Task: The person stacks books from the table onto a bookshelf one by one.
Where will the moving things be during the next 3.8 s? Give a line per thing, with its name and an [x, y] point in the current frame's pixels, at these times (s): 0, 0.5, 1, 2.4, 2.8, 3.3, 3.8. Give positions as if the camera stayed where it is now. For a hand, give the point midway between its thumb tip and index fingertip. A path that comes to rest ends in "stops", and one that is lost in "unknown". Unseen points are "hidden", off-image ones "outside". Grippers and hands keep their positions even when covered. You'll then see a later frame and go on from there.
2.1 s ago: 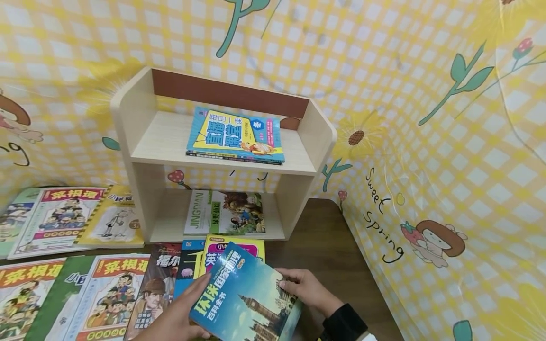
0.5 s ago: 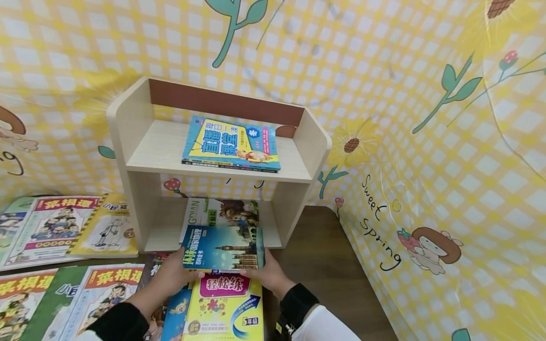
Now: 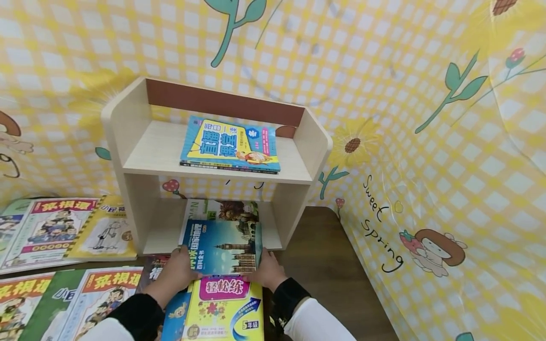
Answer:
blue geography book with Big Ben cover: [224, 246] [221, 230] [222, 220] [218, 225] stops
yellow English reading book with pink label: [225, 306] [225, 306] [225, 306] [217, 309] [210, 326] [210, 329] [217, 333]
left hand: [186, 257] [187, 243] [188, 237] [195, 285] [197, 288] [196, 294] [182, 285]
right hand: [245, 258] [247, 245] [245, 239] [247, 287] [245, 293] [250, 284] [246, 271]

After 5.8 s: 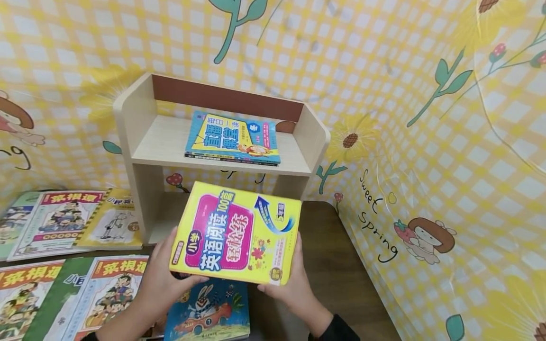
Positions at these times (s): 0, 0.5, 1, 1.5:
yellow English reading book with pink label: [237, 232] [234, 170] [233, 153] hidden
left hand: [187, 245] [190, 183] [189, 158] unknown
right hand: [269, 250] [268, 187] [265, 168] unknown

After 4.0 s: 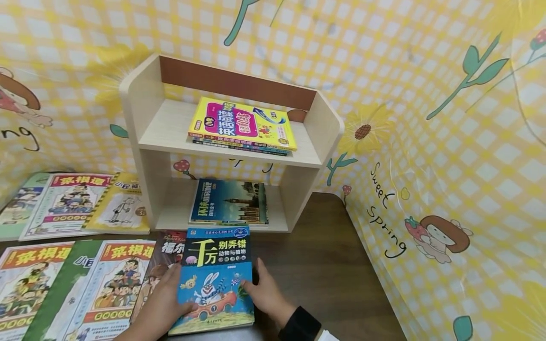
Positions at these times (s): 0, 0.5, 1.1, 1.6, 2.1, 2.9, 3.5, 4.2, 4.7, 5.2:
blue book with cartoon rabbit in a car: [215, 278] [214, 277] [215, 278] [212, 279] [218, 278] [239, 285] [235, 287] [239, 289] [238, 285] [238, 282]
left hand: [183, 281] [180, 280] [173, 293] [171, 301] [172, 306] [177, 285] [188, 287] [197, 291] [194, 290] [194, 288]
right hand: [243, 267] [242, 272] [239, 273] [232, 274] [241, 267] [258, 263] [251, 260] [252, 257] [251, 251] [251, 247]

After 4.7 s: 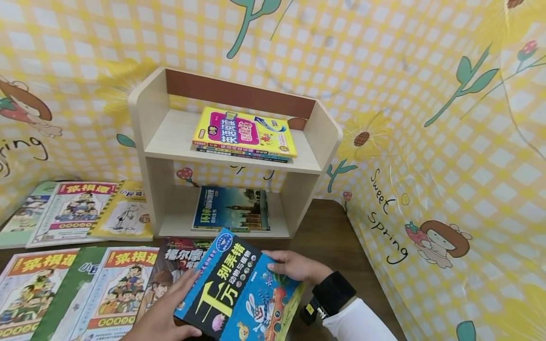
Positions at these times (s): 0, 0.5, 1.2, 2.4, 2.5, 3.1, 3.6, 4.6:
blue book with cartoon rabbit in a car: [240, 290] [240, 286] [242, 282] [228, 238] [228, 238] [229, 237] [229, 237] [232, 229]
left hand: [197, 295] [196, 293] [194, 294] [180, 259] [180, 258] [183, 255] [188, 252] [195, 238]
right hand: [253, 256] [253, 253] [263, 248] [267, 231] [268, 234] [269, 246] [262, 245] [256, 236]

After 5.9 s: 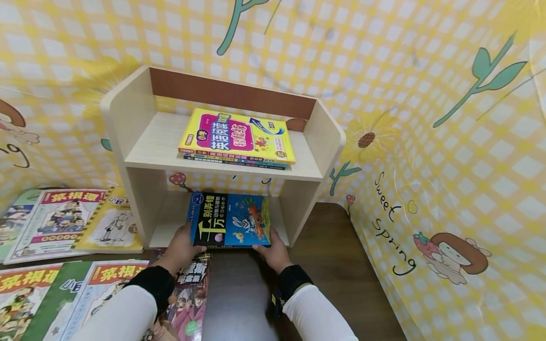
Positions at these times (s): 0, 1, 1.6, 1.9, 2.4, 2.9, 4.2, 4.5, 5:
blue book with cartoon rabbit in a car: [229, 220] [229, 211] [229, 207] [229, 208] [224, 211] [214, 233] stops
dark red Sherlock Holmes book: [185, 299] [185, 299] [185, 299] [185, 299] [185, 299] [185, 299] [163, 313] [163, 309] [158, 312]
left hand: [193, 232] [191, 227] [192, 224] [192, 225] [183, 230] [144, 261] [148, 307] [144, 297] [145, 287]
right hand: [254, 233] [252, 226] [253, 224] [252, 223] [252, 232] [254, 268] [231, 299] [232, 299] [228, 283]

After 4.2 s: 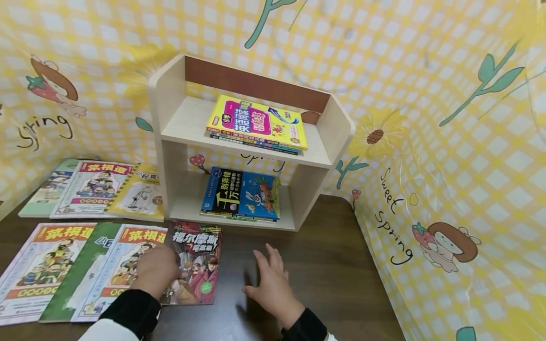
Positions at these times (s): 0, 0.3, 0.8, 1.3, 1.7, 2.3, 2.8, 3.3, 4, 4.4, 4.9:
dark red Sherlock Holmes book: [189, 262] [190, 259] [188, 258] [220, 243] [225, 240] [229, 259] [229, 276] [230, 273] [231, 240] [233, 218] [240, 193]
left hand: [169, 268] [165, 260] [167, 250] [195, 241] [201, 242] [187, 237] [191, 249] [195, 260] [191, 236] [191, 220] [193, 194]
right hand: [241, 267] [242, 268] [240, 254] [239, 236] [248, 232] [251, 240] [246, 250] [250, 246] [277, 220] [273, 223] [275, 205]

